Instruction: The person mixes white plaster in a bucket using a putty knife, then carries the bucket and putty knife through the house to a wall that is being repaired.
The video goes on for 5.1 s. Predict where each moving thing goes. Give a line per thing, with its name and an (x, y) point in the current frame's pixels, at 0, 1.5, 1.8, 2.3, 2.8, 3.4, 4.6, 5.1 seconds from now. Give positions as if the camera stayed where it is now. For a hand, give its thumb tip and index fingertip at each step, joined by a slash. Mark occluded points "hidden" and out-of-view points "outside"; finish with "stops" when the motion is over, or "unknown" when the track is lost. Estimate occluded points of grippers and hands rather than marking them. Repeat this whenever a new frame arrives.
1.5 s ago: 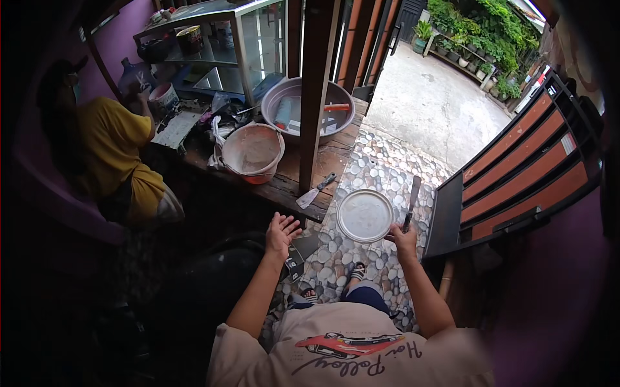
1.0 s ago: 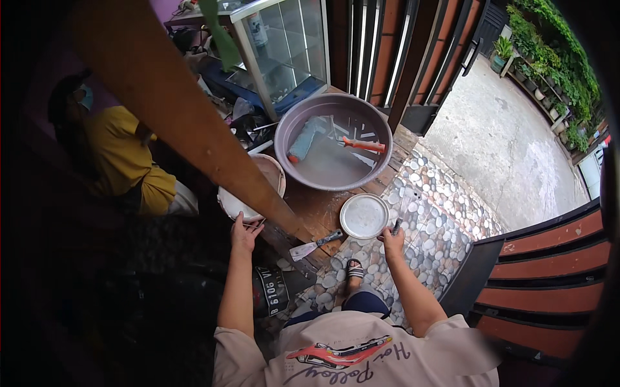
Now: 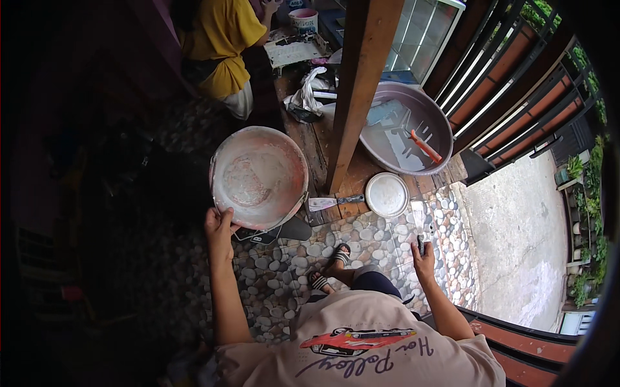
orange plaster-coated bucket: (259, 178) (388, 230) (398, 224) (395, 228) (390, 231) (386, 236) (374, 240) (373, 243)
dark-handled putty knife: (419, 228) (400, 217) (397, 219) (389, 222) (388, 223) (385, 226) (412, 195) (406, 191)
left hand: (231, 207)/(227, 210) (370, 264)/(365, 266) (376, 258)/(371, 261) (377, 258)/(373, 262) (374, 259)/(369, 263) (370, 263)/(366, 266) (355, 275)/(351, 275) (354, 279)/(351, 280)
right hand: (413, 244)/(419, 248) (416, 218)/(410, 213) (410, 220)/(405, 215) (398, 224)/(395, 216) (399, 222)/(394, 217) (399, 223)/(394, 218) (426, 197)/(424, 194) (419, 193)/(418, 189)

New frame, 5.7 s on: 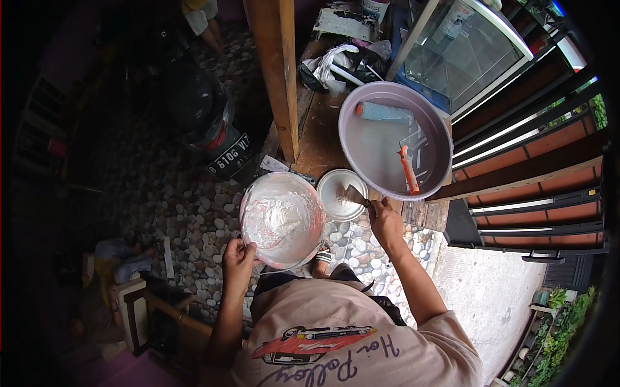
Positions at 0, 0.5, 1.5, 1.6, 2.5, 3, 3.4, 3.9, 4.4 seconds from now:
orange plaster-coated bucket: (282, 220) (285, 219) (291, 227) (291, 227) (290, 223) (292, 225) (296, 225) (283, 219) (274, 221)
dark-handled putty knife: (362, 200) (367, 201) (308, 215) (310, 216) (312, 221) (311, 220) (315, 220) (345, 215) (367, 205)
left hand: (253, 243)/(250, 243) (257, 242)/(254, 243) (271, 247)/(264, 248) (270, 245)/(264, 246) (273, 246)/(265, 249) (276, 248)/(266, 251) (273, 247)/(267, 248) (257, 241)/(254, 241) (246, 244)/(244, 243)
right hand: (372, 209)/(374, 204) (378, 211)/(381, 205) (320, 218)/(318, 212) (321, 219)/(319, 214) (325, 227)/(324, 219) (324, 225)/(323, 218) (328, 226)/(328, 219) (362, 227)/(361, 220) (380, 213)/(382, 209)

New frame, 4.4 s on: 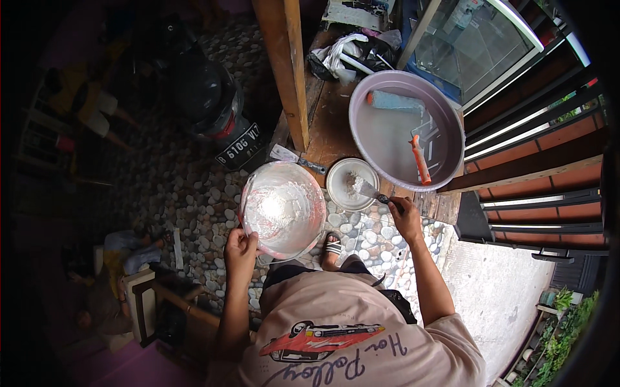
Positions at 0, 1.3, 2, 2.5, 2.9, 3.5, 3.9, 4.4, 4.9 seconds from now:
orange plaster-coated bucket: (283, 210) (293, 212) (293, 211) (292, 209) (290, 206) (292, 204) (295, 206) (296, 201) (287, 201)
dark-handled putty knife: (378, 195) (303, 197) (317, 211) (314, 207) (319, 212) (316, 207) (316, 202) (331, 201) (373, 200)
left hand: (254, 233)/(252, 232) (270, 234)/(264, 235) (271, 234)/(266, 235) (272, 233)/(266, 234) (271, 229)/(264, 230) (273, 228)/(267, 231) (273, 229)/(268, 230) (270, 226)/(266, 225) (259, 223)/(255, 224)
right hand: (391, 204)/(392, 200) (318, 206)/(313, 200) (327, 215)/(328, 211) (325, 211)/(325, 205) (333, 215)/(332, 209) (326, 211)/(327, 205) (329, 207)/(330, 201) (348, 210)/(347, 204) (387, 211)/(387, 207)

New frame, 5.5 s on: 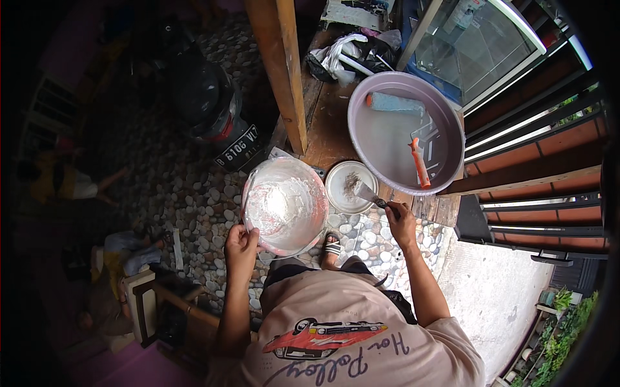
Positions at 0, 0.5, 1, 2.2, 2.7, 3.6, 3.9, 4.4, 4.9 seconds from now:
orange plaster-coated bucket: (285, 206) (276, 204) (210, 160) (285, 80) (305, 80) (320, 83) stops
dark-handled putty knife: (376, 199) (383, 200) (380, 204) (367, 220) (368, 202) (359, 188) (348, 201) (343, 205) (337, 212)
left hand: (256, 229)/(253, 228) (247, 228)/(245, 228) (190, 195)/(191, 195) (273, 100)/(275, 102) (289, 101)/(290, 102) (359, 201)/(362, 204) (353, 211)/(350, 218) (349, 211)/(339, 218) (340, 217)/(335, 220)
right hand: (388, 208)/(391, 204) (395, 211)/(397, 207) (393, 218)/(395, 215) (371, 239)/(375, 237) (376, 221)/(379, 218) (370, 216)/(368, 203) (358, 224)/(355, 215) (351, 218)/(343, 218) (381, 192)/(374, 194)

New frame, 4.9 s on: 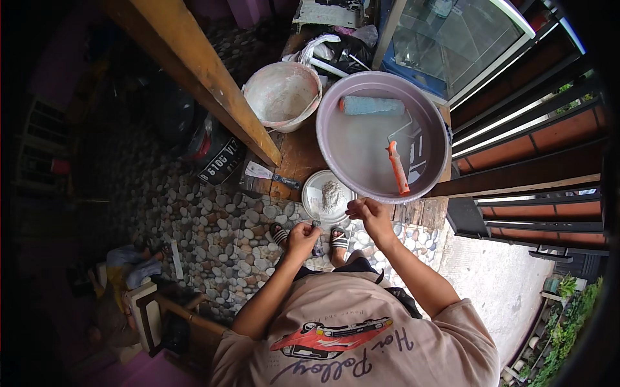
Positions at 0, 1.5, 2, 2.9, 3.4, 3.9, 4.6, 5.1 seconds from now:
dark-handled putty knife: (316, 223) (308, 223) stops
left hand: (319, 227)/(315, 231) (311, 233)/(307, 236) stops
right hand: (357, 202)/(350, 204) (372, 160)/(365, 160) (356, 184)/(348, 183) (347, 193)/(342, 190) (353, 189)/(343, 186) (371, 155)/(364, 155) (373, 155)/(364, 153) (365, 162)/(356, 159)

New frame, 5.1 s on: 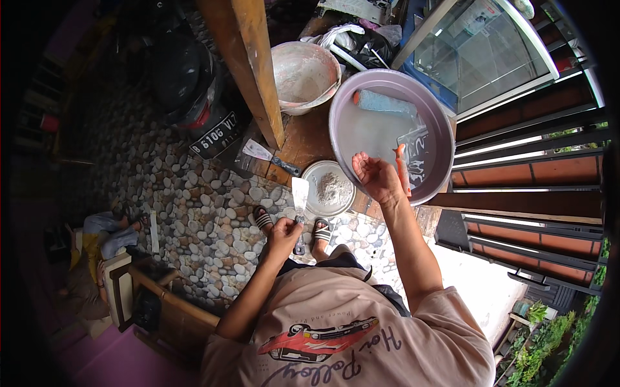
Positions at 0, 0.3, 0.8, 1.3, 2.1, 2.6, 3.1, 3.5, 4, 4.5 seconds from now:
dark-handled putty knife: (299, 214) (297, 214) (295, 215) (297, 213) (299, 213) (300, 212) (295, 212) (305, 209) (325, 200) (356, 208)
left hand: (301, 225)/(297, 227) (299, 225)/(295, 227) (297, 224)/(292, 228) (299, 224)/(295, 226) (301, 222)/(297, 226) (302, 223)/(298, 225) (297, 221)/(293, 225) (307, 219)/(305, 222) (317, 208)/(319, 210) (301, 199)/(305, 198)
right hand: (371, 160)/(363, 156) (353, 174)/(344, 170) (340, 186)/(333, 183) (342, 187)/(337, 184) (374, 156)/(366, 154) (369, 160)/(363, 156) (337, 187)/(329, 183) (339, 194)/(335, 189) (332, 212)/(329, 207) (368, 221)/(366, 215)

